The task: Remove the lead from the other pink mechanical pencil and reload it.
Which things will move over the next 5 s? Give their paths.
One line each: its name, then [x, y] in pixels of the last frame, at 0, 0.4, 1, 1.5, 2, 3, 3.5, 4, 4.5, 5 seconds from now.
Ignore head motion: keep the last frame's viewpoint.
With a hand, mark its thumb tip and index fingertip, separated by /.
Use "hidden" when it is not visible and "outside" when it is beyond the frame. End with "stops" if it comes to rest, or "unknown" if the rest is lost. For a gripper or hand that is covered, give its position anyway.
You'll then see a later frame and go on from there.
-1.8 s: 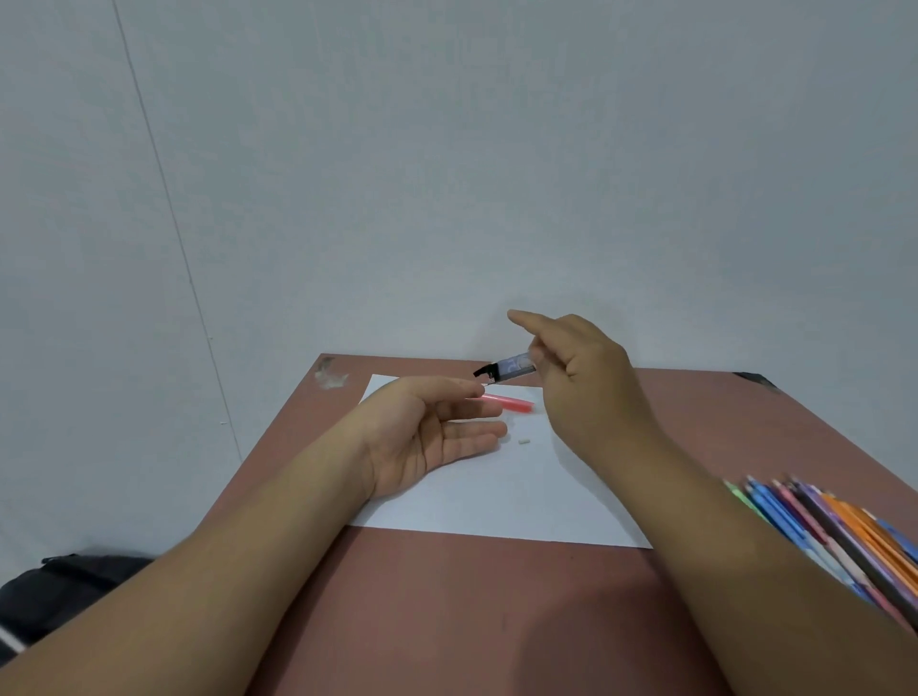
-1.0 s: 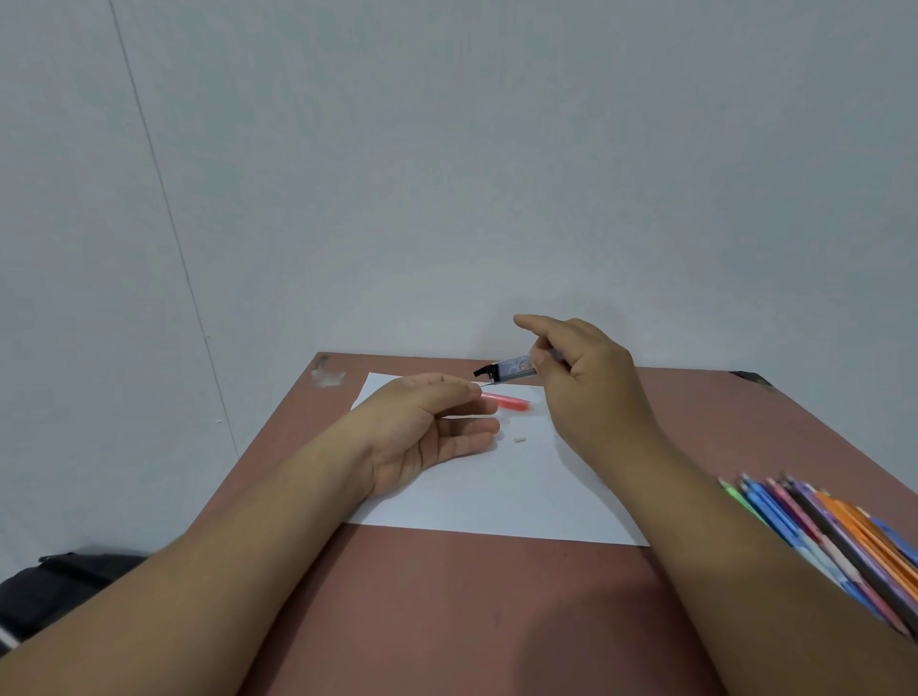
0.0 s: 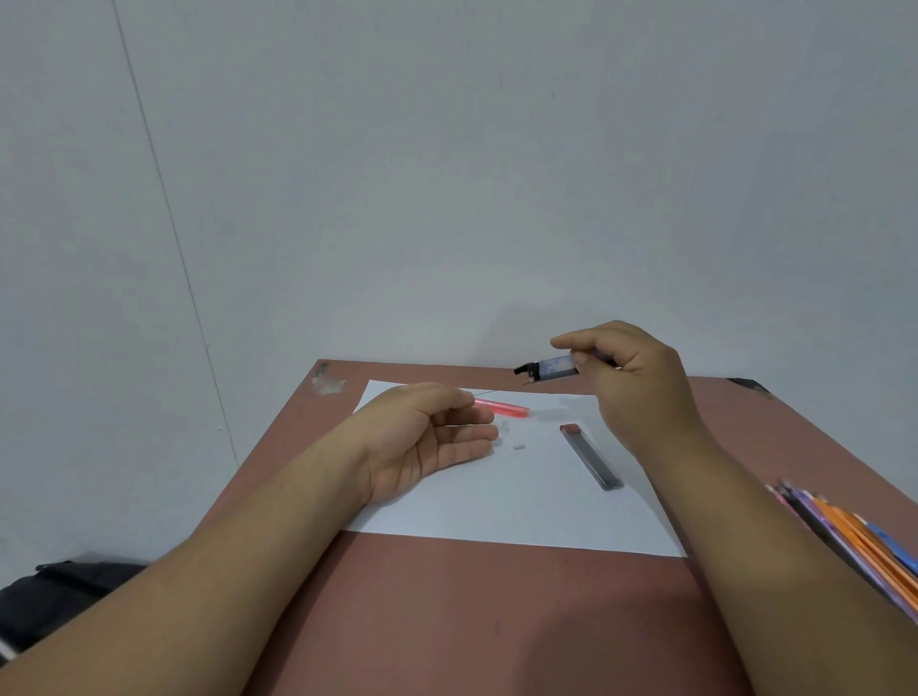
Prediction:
clear lead case with black cap: [561, 366] [586, 347] [574, 355] [541, 360] [550, 360] [499, 479] stops
pink mechanical pencil: [483, 405] [483, 405] [483, 405] [483, 405] [483, 405] [483, 405] [483, 405] [483, 405] [489, 403] [474, 355]
thin pencil lead: hidden hidden hidden [507, 365] [491, 353] [493, 381] [526, 363] [544, 358] [552, 349] [550, 323]
left hand: [470, 405]/[478, 409] [468, 403]/[478, 409] [471, 392]/[481, 400] [471, 389]/[482, 395] [460, 376]/[466, 382] [478, 379]/[477, 390] [484, 390]/[487, 382] [486, 381]/[473, 373] [469, 385]/[465, 392] [459, 352]/[467, 359]
right hand: [584, 355]/[552, 345] [603, 340]/[588, 317] [575, 356]/[562, 335] [553, 361]/[556, 326] [560, 361]/[543, 307] [509, 379]/[501, 384] [542, 368]/[531, 374] [556, 364]/[545, 365] [562, 358]/[551, 360] [555, 328]/[554, 325]

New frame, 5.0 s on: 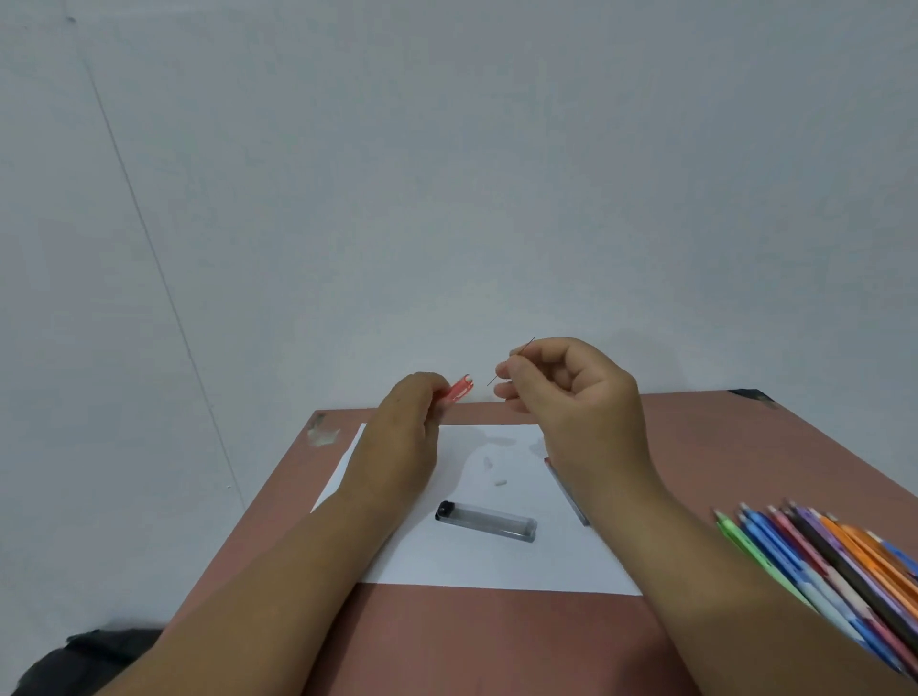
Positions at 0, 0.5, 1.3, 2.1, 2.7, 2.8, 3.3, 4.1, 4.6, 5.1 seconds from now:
thin pencil lead: [512, 362] [484, 365] [481, 368] [479, 369] [481, 367] [481, 367] [485, 368] [476, 375] hidden hidden
small white pencil eraser: [501, 482] [501, 482] [501, 482] [501, 482] [501, 482] [501, 482] [501, 482] [501, 482] [501, 482] [501, 440]
left hand: [438, 394]/[446, 400] [439, 387]/[449, 379] [439, 388]/[447, 384] stops
right hand: [518, 365]/[516, 363] [498, 362]/[495, 358] [497, 365]/[494, 362] [489, 372]/[486, 369] [492, 370]/[489, 366] [493, 369]/[491, 368] [496, 368]/[496, 368] [490, 381]/[485, 372] [517, 402]/[498, 396] [511, 471]/[509, 487]

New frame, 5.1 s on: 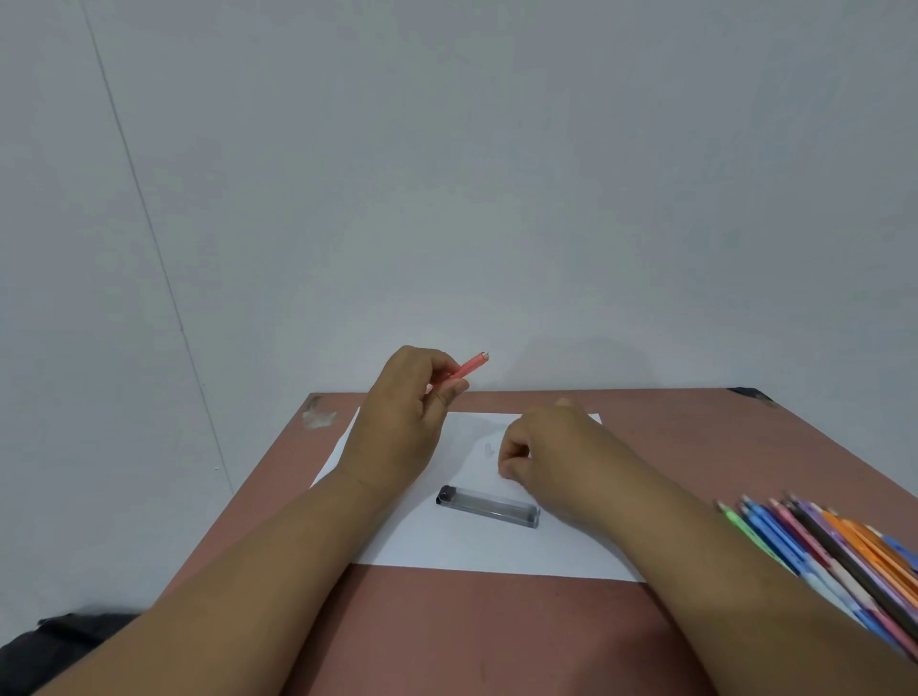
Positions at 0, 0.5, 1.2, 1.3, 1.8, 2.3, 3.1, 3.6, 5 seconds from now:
pink mechanical pencil: [446, 380] [443, 382] [444, 385] [443, 384] [444, 385] [440, 384] [427, 384] [436, 385] [587, 387]
small white pencil eraser: [508, 420] [512, 376] [504, 380] [503, 381] [504, 385] [500, 383] [486, 374] [496, 375] hidden
clear pencil end cap: [489, 449] [489, 449] [489, 449] [489, 449] [489, 449] [489, 449] [496, 395] [503, 375] [650, 346]
left hand: [452, 376]/[451, 375] [454, 386]/[446, 381] [452, 391]/[443, 386] [453, 391]/[442, 386] [453, 394]/[446, 384] [448, 393]/[441, 389] [438, 387]/[426, 389] [449, 390]/[438, 389] [464, 351]/[514, 424]
right hand: [514, 458]/[512, 475] [525, 376]/[519, 377] [522, 387]/[511, 391] [521, 386]/[510, 392] [519, 383]/[509, 396] [520, 376]/[511, 375] [505, 398]/[501, 399] [512, 373]/[512, 366] [645, 339]/[616, 360]

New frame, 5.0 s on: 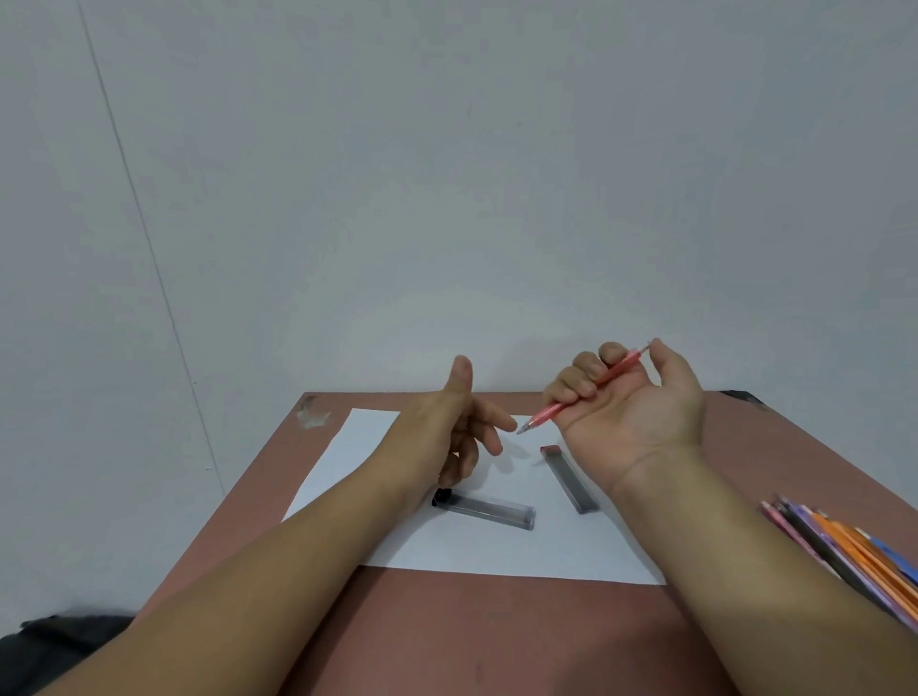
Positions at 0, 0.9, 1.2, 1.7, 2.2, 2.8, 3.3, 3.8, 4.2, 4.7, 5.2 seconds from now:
clear pencil end cap: [647, 349] [670, 362] [669, 362] [669, 359] [672, 361] [668, 357] [667, 361] [671, 362] [665, 362] stops
left hand: [462, 352]/[510, 425] [449, 346]/[523, 429] [448, 345]/[523, 425] [449, 347]/[524, 423] [452, 350]/[523, 425] [465, 359]/[519, 424] [484, 391]/[518, 427] [485, 399]/[514, 419] [484, 429]/[503, 417] [498, 444]/[503, 417] [507, 438]/[506, 416]
right hand: [642, 341]/[613, 363] [659, 355]/[643, 379] [660, 354]/[642, 378] [661, 349]/[640, 374] [663, 351]/[641, 376] [659, 348]/[636, 374] [659, 353]/[642, 377] [662, 352]/[647, 376] [654, 357]/[639, 378] stops

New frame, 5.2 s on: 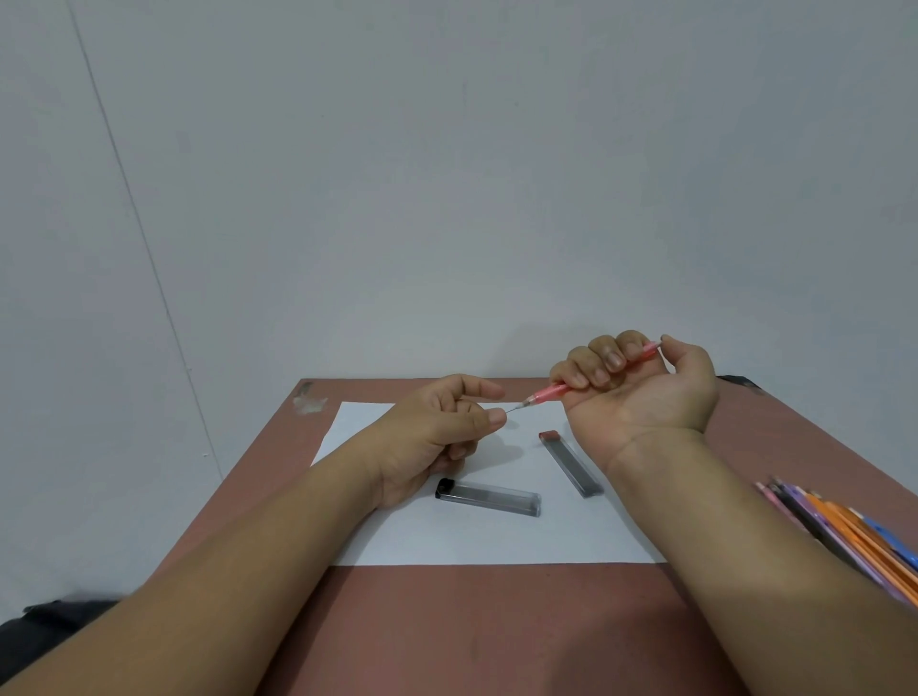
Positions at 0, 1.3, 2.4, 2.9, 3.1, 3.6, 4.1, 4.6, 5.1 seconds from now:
clear lead case with black cap: [488, 497] [489, 506] [319, 506] [347, 526] stops
pink mechanical pencil: [590, 375] [564, 401] hidden [746, 447] [875, 482] outside hidden hidden hidden
bunch of colorful mechanical pencils: [846, 537] [846, 537] [846, 537] [846, 537] [846, 537] [846, 537] [844, 552] [792, 528] [779, 525]
left hand: [503, 421]/[503, 400] [497, 510]/[504, 474] [337, 505]/[368, 495] [648, 559]/[639, 504] [797, 609]/[763, 523] [894, 651]/[828, 566] [717, 536]/[732, 530] [698, 517]/[703, 501] [693, 505]/[695, 494]
right hand: [649, 339]/[634, 361] [576, 364]/[564, 358] [519, 369]/[524, 378] [758, 454]/[730, 439] [887, 486]/[861, 468] outside [789, 553]/[852, 465] [772, 533]/[747, 478] [785, 540]/[737, 494]

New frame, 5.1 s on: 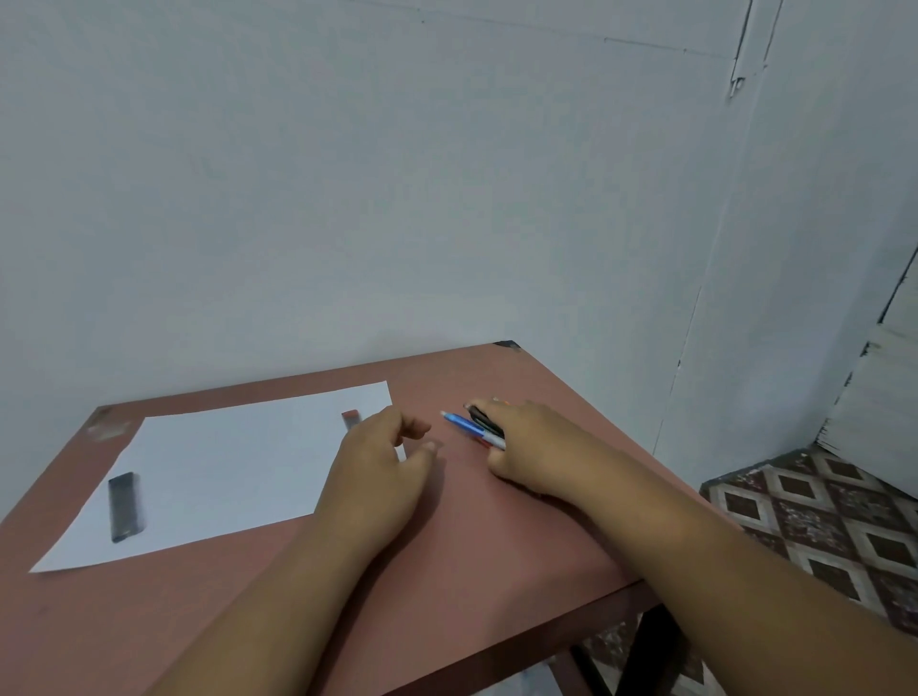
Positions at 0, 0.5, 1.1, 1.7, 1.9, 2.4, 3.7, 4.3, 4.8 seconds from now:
bunch of colorful mechanical pencils: [495, 436] [504, 444] [516, 443] [387, 418] [312, 419] [253, 452] [294, 483] stops
left hand: [429, 435]/[430, 427] [426, 433]/[426, 424] [424, 431]/[423, 424] [241, 444]/[241, 418] [177, 461]/[178, 448] [168, 468]/[168, 451] [208, 502]/[194, 486] [184, 561]/[167, 481] [198, 494]/[180, 435]
right hand: [497, 445]/[474, 423] [506, 460]/[485, 435] [516, 462]/[493, 431] [375, 434]/[370, 411] [301, 434]/[297, 407] [246, 442]/[251, 430] [369, 429]/[360, 412] [402, 492]/[412, 426] [383, 438]/[395, 394]

